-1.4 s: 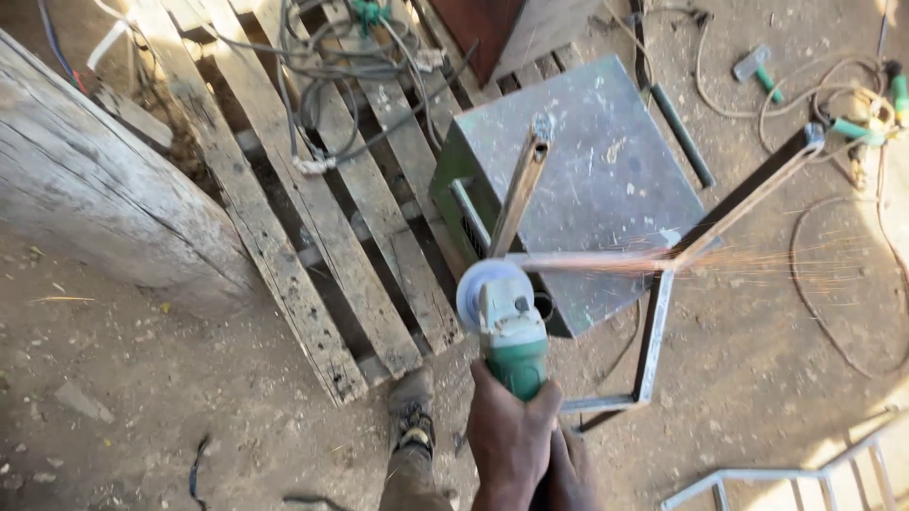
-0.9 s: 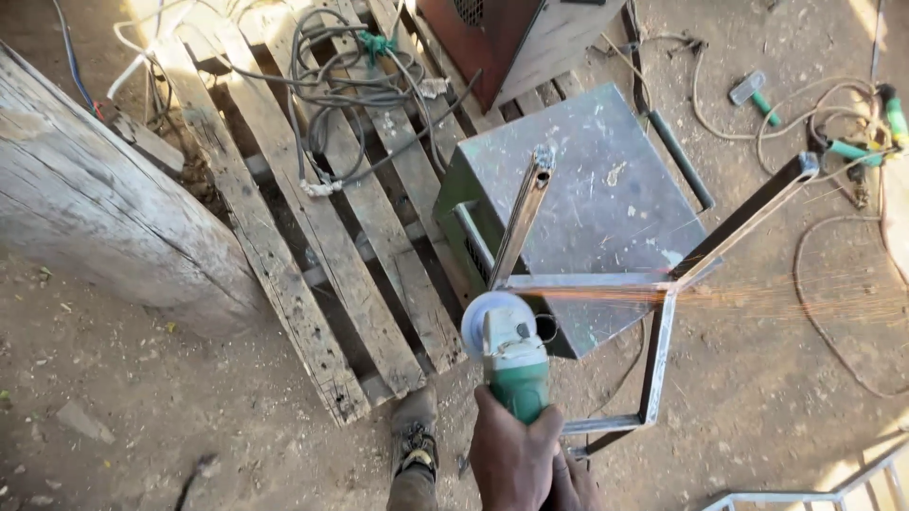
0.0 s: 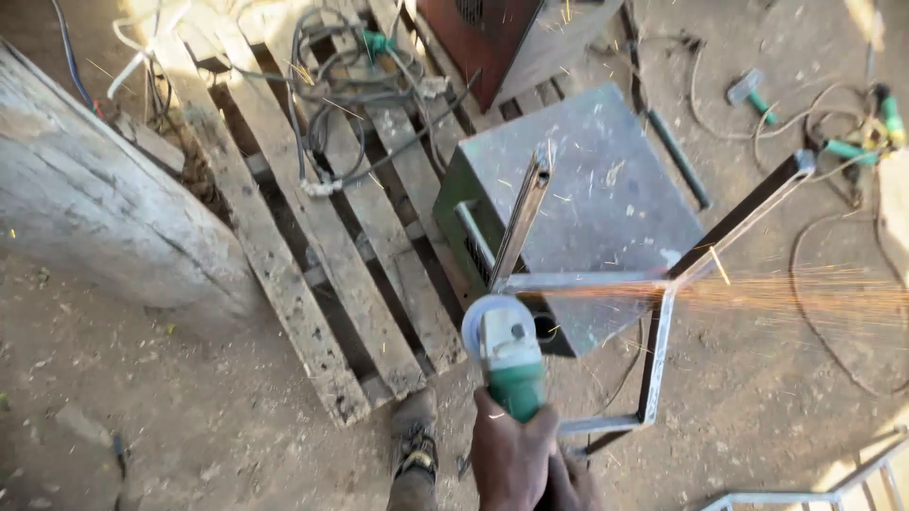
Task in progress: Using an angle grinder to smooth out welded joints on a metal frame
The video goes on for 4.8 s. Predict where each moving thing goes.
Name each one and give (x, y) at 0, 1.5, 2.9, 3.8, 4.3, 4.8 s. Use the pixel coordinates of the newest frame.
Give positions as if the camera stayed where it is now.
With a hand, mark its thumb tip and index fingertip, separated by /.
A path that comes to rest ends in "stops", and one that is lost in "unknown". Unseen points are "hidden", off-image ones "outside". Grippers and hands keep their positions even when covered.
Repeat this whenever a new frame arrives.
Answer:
green angle grinder: (514, 380) (522, 376) (522, 376) (509, 373) (517, 464) (508, 385)
left hand: (551, 404)/(514, 396) (557, 402)/(515, 385) (553, 403)/(511, 396) (557, 388)/(519, 395) (555, 465)/(502, 447) (528, 391)/(526, 395)
right hand: (546, 466)/(545, 441) (555, 439)/(536, 444) (557, 456)/(553, 458) (541, 462)/(538, 425) unknown

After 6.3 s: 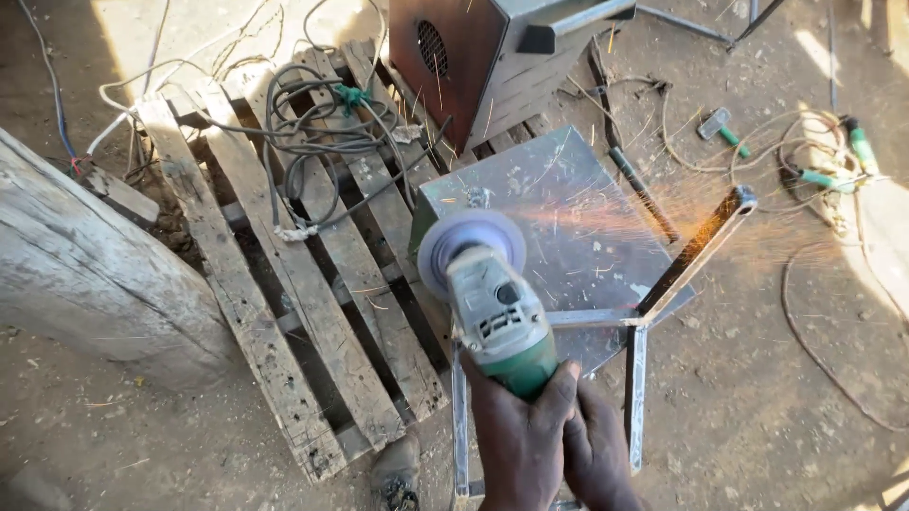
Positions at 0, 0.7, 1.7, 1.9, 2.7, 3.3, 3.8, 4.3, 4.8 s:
green angle grinder: (511, 348) (507, 370) (526, 354) (535, 357) (523, 354) (520, 351) (520, 340) (545, 326) (528, 290)
left hand: (567, 361)/(497, 325) (564, 380)/(507, 336) (583, 365)/(519, 327) (592, 369)/(500, 317) (577, 364)/(510, 315) (579, 362)/(526, 331) (594, 347)/(537, 329) (606, 349)/(507, 344) (598, 291)/(525, 313)
right hand: (562, 395)/(552, 412) (561, 416)/(559, 405) (573, 391)/(574, 404) (584, 402)/(580, 410) (568, 388)/(574, 410) (569, 399)/(574, 404) (577, 379)/(555, 364) (537, 359)/(520, 348) (601, 348)/(567, 341)

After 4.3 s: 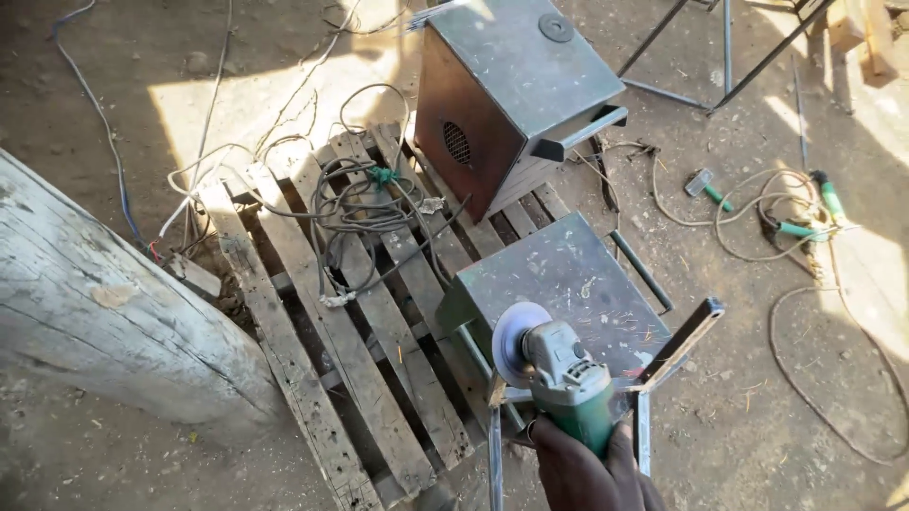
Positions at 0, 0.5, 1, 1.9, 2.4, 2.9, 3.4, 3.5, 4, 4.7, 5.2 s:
green angle grinder: (575, 402) (564, 378) (604, 368) (598, 401) (596, 389) (603, 371) (592, 371) (594, 377) (599, 396) (619, 359) (622, 352)
left hand: (626, 423)/(546, 417) (621, 388)/(565, 400) (658, 368)/(607, 386) (654, 425)/(616, 433) (653, 402)/(609, 412) (654, 382)/(613, 388) (608, 372)/(603, 379) (613, 384)/(598, 378) (607, 395)/(632, 399) (628, 352)/(638, 366) (631, 349)/(635, 361)
right hand: (571, 430)/(554, 416) (622, 423)/(593, 412) (658, 400)/(617, 424) (646, 446)/(597, 458) (648, 427)/(592, 454) (658, 399)/(615, 444) (648, 401)/(658, 454) (651, 411)/(668, 464) (644, 418)/(691, 473) (675, 385)/(698, 438) (691, 384)/(702, 441)

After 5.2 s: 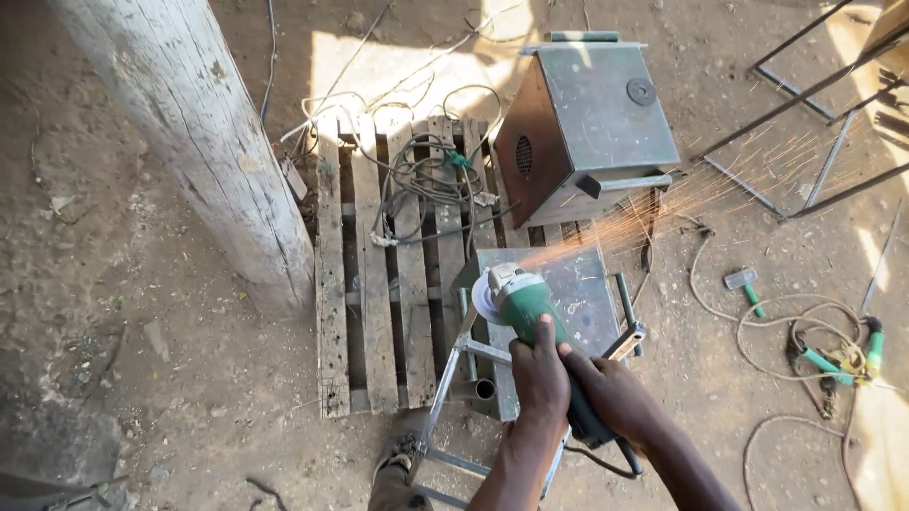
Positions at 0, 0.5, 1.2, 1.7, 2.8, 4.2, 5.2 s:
green angle grinder: (534, 318) (536, 314) (523, 325) (531, 318) (528, 319) (500, 337) (496, 340)
left hand: (540, 318)/(547, 337) (543, 313)/(550, 333) (528, 325)/(537, 347) (536, 318)/(547, 336) (531, 317)/(542, 335) (510, 336)/(509, 356) (515, 341)/(504, 358)
right hand: (560, 344)/(557, 389) (560, 338)/(565, 389) (545, 358)/(566, 410) (553, 347)/(580, 401) (548, 349)/(562, 401) (522, 372)/(530, 420) (510, 382)/(509, 419)

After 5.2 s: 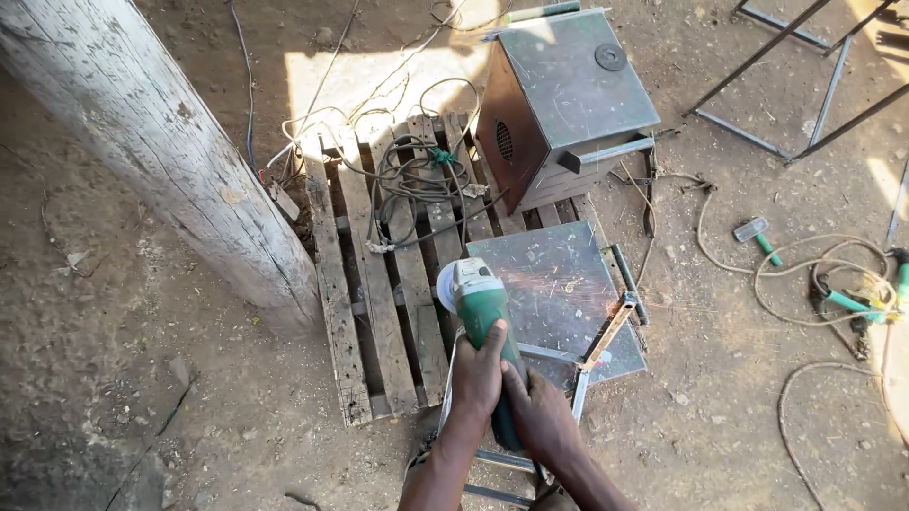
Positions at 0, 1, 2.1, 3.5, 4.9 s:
green angle grinder: (484, 324) (481, 274) (477, 311) (519, 258) (457, 357)
left hand: (501, 321)/(496, 340) (474, 248)/(491, 266) (474, 300)/(500, 315) (545, 231)/(516, 268) (467, 384)/(445, 363)
right hand: (502, 362)/(508, 397) (467, 284)/(524, 305) (489, 335)/(534, 368) (554, 246)/(565, 299) (452, 406)/(425, 414)

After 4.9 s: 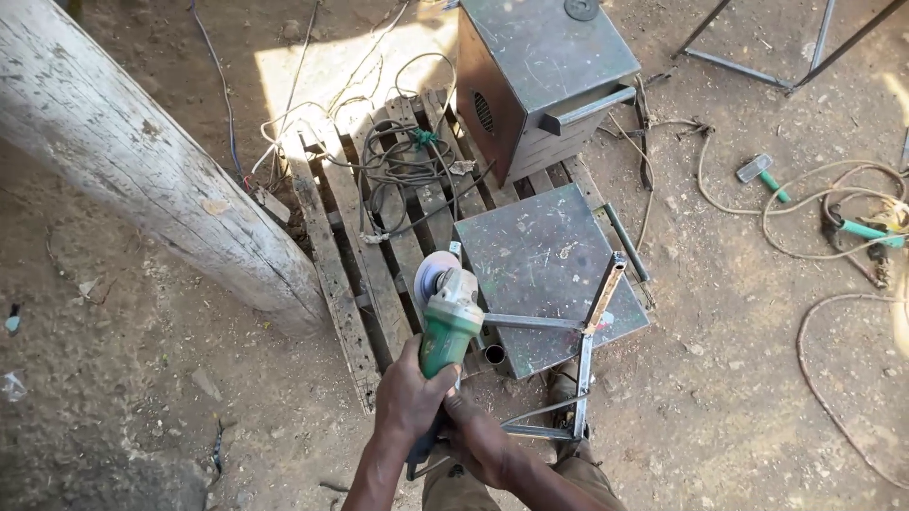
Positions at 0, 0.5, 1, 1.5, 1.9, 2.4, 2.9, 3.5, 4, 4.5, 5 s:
green angle grinder: (446, 338) (495, 316) (500, 302) (502, 306) (505, 309) (504, 311) (507, 310) (500, 274) (586, 332) (657, 311) (641, 310)
left hand: (456, 364)/(435, 346) (518, 333)/(486, 344) (526, 315)/(493, 328) (528, 319)/(500, 331) (532, 323)/(508, 332) (532, 327)/(495, 337) (529, 321)/(501, 337) (529, 266)/(523, 286) (610, 349)/(600, 348) (675, 314)/(671, 331) (656, 314)/(659, 324)
right hand: (446, 386)/(422, 397) (519, 351)/(473, 367) (531, 332)/(487, 357) (531, 337)/(484, 357) (538, 337)/(491, 368) (535, 342)/(502, 374) (537, 334)/(510, 377) (505, 293)/(525, 336) (594, 381)/(599, 389) (668, 349)/(643, 361) (655, 355)/(641, 358)

